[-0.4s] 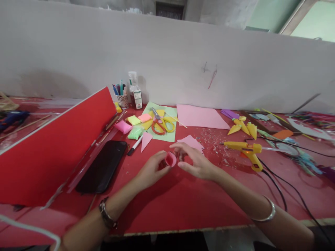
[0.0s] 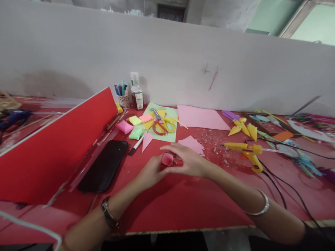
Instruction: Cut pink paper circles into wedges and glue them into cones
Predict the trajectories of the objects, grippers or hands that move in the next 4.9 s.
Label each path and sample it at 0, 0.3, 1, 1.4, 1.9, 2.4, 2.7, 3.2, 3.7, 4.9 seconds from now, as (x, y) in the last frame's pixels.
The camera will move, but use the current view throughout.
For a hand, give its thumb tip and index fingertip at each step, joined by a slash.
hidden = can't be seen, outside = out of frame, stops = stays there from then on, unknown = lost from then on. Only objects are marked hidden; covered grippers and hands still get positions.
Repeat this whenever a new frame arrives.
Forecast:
pink paper cone: (167, 160) (168, 156) (163, 150) (168, 152) (172, 146) (175, 144) (170, 153) (168, 152) (166, 150) (164, 163)
left hand: (174, 167)/(176, 165) (173, 163)/(172, 174) (173, 160)/(174, 172) (175, 164)/(175, 175) (174, 161)/(171, 174) (173, 162)/(169, 172) (171, 164)/(169, 176) (171, 159)/(170, 171) (170, 157)/(171, 161) (169, 159)/(174, 159)
right hand: (165, 171)/(159, 155) (163, 165)/(164, 158) (157, 165)/(150, 140) (161, 164)/(159, 154) (166, 151)/(166, 141) (169, 151)/(169, 141) (162, 163)/(166, 156) (164, 155)/(165, 153) (174, 126)/(173, 128) (178, 132)/(176, 128)

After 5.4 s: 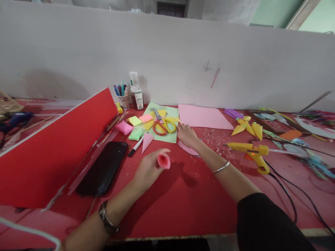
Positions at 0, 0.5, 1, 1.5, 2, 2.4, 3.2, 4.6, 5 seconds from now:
pink paper cone: (164, 161) (162, 161) (162, 159) (158, 150) (160, 146) (158, 146) (157, 148) (157, 137) (157, 134)
scissors with red and yellow handles: (162, 123) (162, 123) (162, 123) (162, 123) (162, 123) (162, 123) (162, 123) (187, 107) (202, 141)
left hand: (166, 160)/(170, 155) (169, 159)/(171, 160) (168, 158)/(170, 160) (167, 153)/(167, 158) (160, 153)/(156, 161) (154, 153)/(152, 144) (153, 155)/(152, 146) (160, 146)/(157, 158) (158, 143)/(155, 153)
right hand: (178, 132)/(176, 128) (178, 132)/(176, 128) (178, 133)/(176, 128) (179, 134)/(176, 129) (183, 132)/(176, 130) (185, 155)/(181, 143) (189, 151)/(187, 146) (182, 112)/(182, 118) (198, 150)/(203, 153)

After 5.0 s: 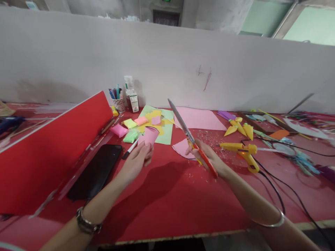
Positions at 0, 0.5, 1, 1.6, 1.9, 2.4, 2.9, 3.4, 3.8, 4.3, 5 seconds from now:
pink paper cone: (150, 136) (153, 131) (143, 131) (152, 133) (155, 133) (153, 133) (154, 133) (154, 135) (156, 141) (152, 142) (135, 133)
scissors with red and yellow handles: (193, 142) (190, 154) (190, 157) (190, 158) (192, 158) (190, 158) (189, 157) (188, 158) (187, 159) (186, 163) (187, 159)
left hand: (151, 144)/(148, 154) (154, 138)/(154, 142) (149, 142)/(149, 152) (158, 136)/(153, 158) (162, 137)/(155, 161) (159, 138)/(148, 159) (158, 139)/(145, 158) (159, 142)/(144, 159) (160, 149)/(146, 163) (164, 148)/(162, 150) (145, 128)/(144, 137)
right hand: (189, 150)/(195, 153) (187, 162)/(193, 159) (184, 167)/(191, 160) (186, 168)/(197, 164) (190, 169)/(197, 165) (187, 167)/(197, 165) (186, 172)/(196, 166) (191, 175)/(195, 167) (189, 179)/(192, 168) (185, 178)/(191, 169) (182, 168)/(194, 166)

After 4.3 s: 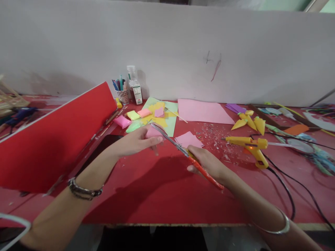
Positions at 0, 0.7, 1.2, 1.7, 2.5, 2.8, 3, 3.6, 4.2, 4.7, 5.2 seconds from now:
pink paper cone: (153, 132) (136, 123) (135, 133) (134, 140) stops
scissors with red and yellow handles: (187, 154) (188, 150) (190, 145) (189, 143) (188, 141) (188, 138) (184, 132) (182, 113) (186, 117) stops
pink paper wedge: hidden hidden hidden hidden hidden hidden hidden hidden (183, 141) (180, 146) (172, 148)
left hand: (164, 138)/(162, 140) (146, 118)/(145, 127) (146, 130)/(143, 133) (147, 106)/(149, 107) (147, 133)/(149, 129) (146, 137)/(153, 134) (146, 139)/(153, 132) (158, 147)/(162, 140) (158, 149)/(162, 144) (162, 149)/(163, 135) (160, 146)/(168, 145)
right hand: (184, 169)/(193, 161) (182, 159)/(196, 158) (186, 154)/(199, 155) (184, 150)/(196, 153) (184, 149)/(195, 151) (186, 145)/(195, 149) (184, 139)/(191, 142) (182, 118)/(184, 115) (185, 152)/(181, 140) (182, 137)/(175, 122) (178, 155)/(177, 142)

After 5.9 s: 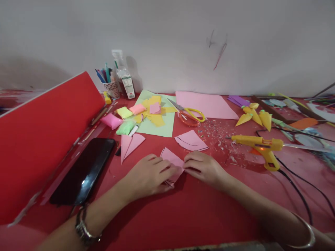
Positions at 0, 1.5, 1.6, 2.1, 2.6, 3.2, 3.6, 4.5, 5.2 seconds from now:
left hand: (169, 182)/(173, 172) (167, 164)/(159, 172) (167, 165)/(158, 173) (166, 164)/(159, 173) (166, 162)/(160, 172) (165, 162)/(160, 172) (171, 169)/(161, 169) (170, 167)/(160, 167) (162, 169)/(160, 161)
right hand: (183, 168)/(183, 172) (183, 165)/(185, 170) (184, 165)/(186, 170) (186, 165)/(186, 170) (192, 160)/(187, 163) (183, 166)/(184, 170) (182, 165)/(184, 170) (182, 165)/(184, 171) (185, 168)/(183, 168)

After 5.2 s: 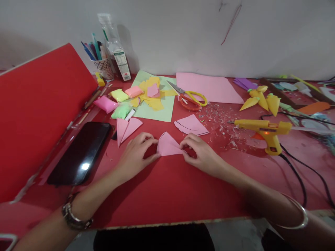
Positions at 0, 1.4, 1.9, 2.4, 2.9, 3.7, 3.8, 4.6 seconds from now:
left hand: (160, 153)/(158, 146) (162, 155)/(155, 162) (162, 154)/(152, 163) (165, 158)/(174, 157) (157, 163)/(170, 161) (142, 168)/(159, 163) (142, 169)/(159, 163) (154, 160)/(159, 152)
right hand: (185, 152)/(182, 153) (181, 152)/(184, 158) (181, 152)/(179, 154) (183, 153)/(174, 156) (184, 153)/(175, 158) (190, 156)/(173, 161) (193, 155)/(175, 160) (182, 163)/(171, 144)

